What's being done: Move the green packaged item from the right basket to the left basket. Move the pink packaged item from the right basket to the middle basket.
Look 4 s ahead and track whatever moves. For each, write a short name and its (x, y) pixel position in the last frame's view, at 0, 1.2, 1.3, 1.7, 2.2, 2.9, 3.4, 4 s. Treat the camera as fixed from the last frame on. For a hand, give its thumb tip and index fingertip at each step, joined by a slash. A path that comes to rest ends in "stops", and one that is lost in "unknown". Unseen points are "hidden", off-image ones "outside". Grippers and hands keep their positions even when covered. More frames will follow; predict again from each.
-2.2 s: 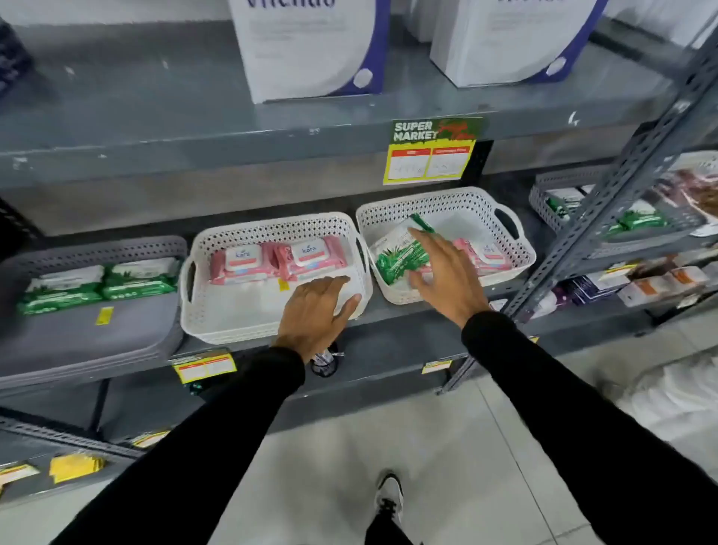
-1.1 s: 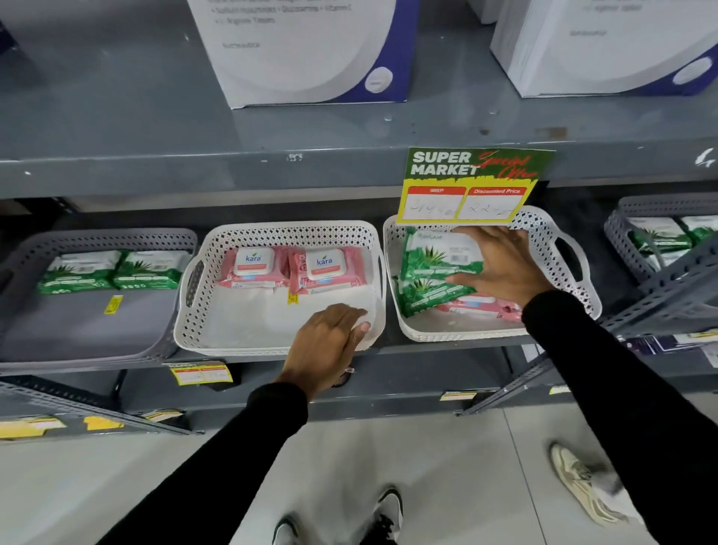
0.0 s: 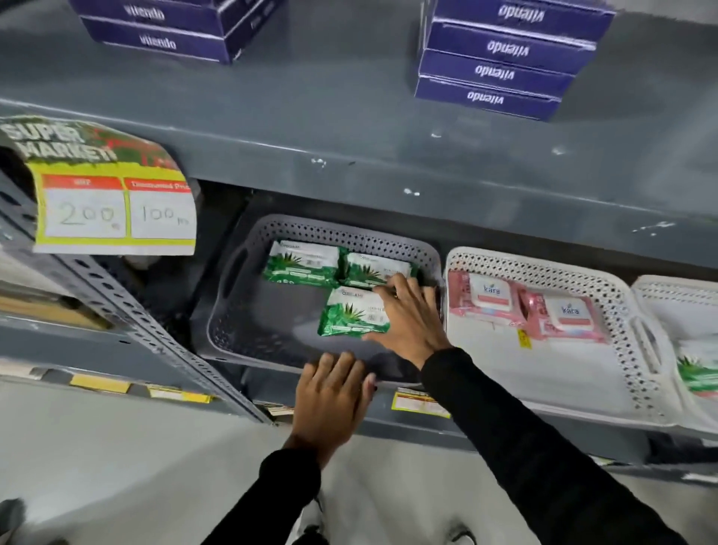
green aloe wipes pack: (699, 367) (694, 363) outside (635, 299) (300, 280) (286, 301) stops
pink Kara wipes pack: (717, 382) (717, 382) (717, 382) (717, 382) (717, 382) (717, 382) (717, 382) (713, 366)
left hand: (366, 369)/(354, 375) (642, 421)/(616, 421) (642, 416)/(612, 410) (526, 378)/(501, 370) (311, 339)/(305, 357) (349, 339)/(340, 341) (651, 420)/(634, 407) (676, 423)/(644, 418)
right hand: (361, 338)/(378, 292) (708, 389)/(704, 336) outside (620, 335)/(637, 278) (296, 311)/(312, 257) (337, 315)/(353, 251) (692, 356)/(704, 311) (714, 395)/outside

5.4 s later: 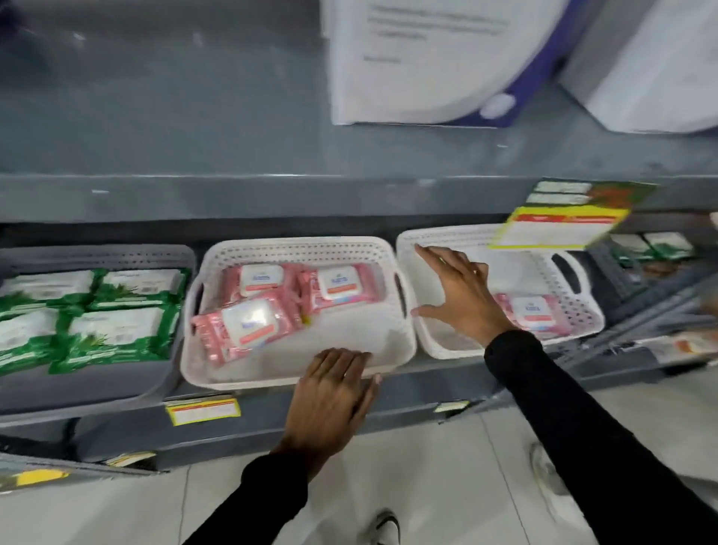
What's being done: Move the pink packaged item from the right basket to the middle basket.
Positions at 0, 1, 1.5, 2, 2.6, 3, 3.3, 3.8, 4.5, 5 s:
pink Kara wipes pack: (248, 324) (248, 324) (248, 324) (248, 324) (260, 323) (265, 330) (264, 334) (272, 334) stops
pink Kara wipes pack: (532, 314) (484, 275) (331, 317) (331, 319) (334, 319) (341, 320) (344, 326) stops
left hand: (375, 374)/(367, 359) (398, 367)/(380, 352) (302, 380)/(289, 375) (299, 374)/(292, 372) (278, 352)/(256, 308) (263, 362)/(264, 302) (264, 367)/(267, 304) (279, 299)/(274, 274) (275, 282)/(279, 269) (282, 292)/(280, 268)
right hand: (411, 312)/(419, 245) (474, 308)/(478, 251) (335, 351)/(323, 291) (330, 350)/(333, 279) (340, 355)/(338, 293) (348, 344)/(341, 291) (345, 348)/(343, 295) (345, 294)/(343, 262) (330, 281)/(339, 257) (329, 290)/(336, 268)

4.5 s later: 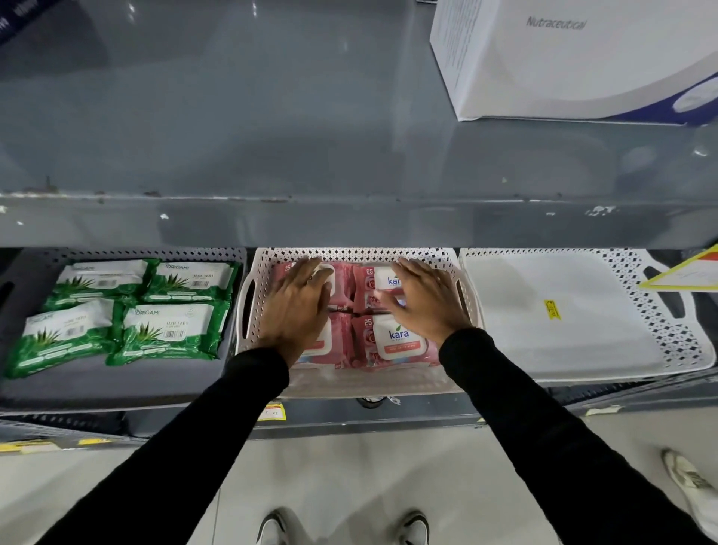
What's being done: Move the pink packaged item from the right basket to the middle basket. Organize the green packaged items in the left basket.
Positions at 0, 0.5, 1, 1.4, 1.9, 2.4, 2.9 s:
green aloe wipes pack: (168, 331) (168, 331) (168, 331) (164, 329) (175, 330) (168, 343) (154, 347)
green aloe wipes pack: (64, 336) (64, 336) (64, 336) (79, 326) (86, 330) (85, 344) (87, 346)
left hand: (324, 285)/(327, 269) (330, 295)/(329, 267) (247, 297)/(249, 261) (84, 334)/(79, 289) (75, 362)/(81, 303) (75, 368)/(87, 309) (91, 284)/(104, 260)
right hand: (383, 286)/(392, 259) (381, 296)/(389, 270) (272, 290)/(276, 255) (138, 333)/(150, 285) (159, 349)/(162, 298) (160, 358)/(160, 306) (142, 282)/(173, 254)

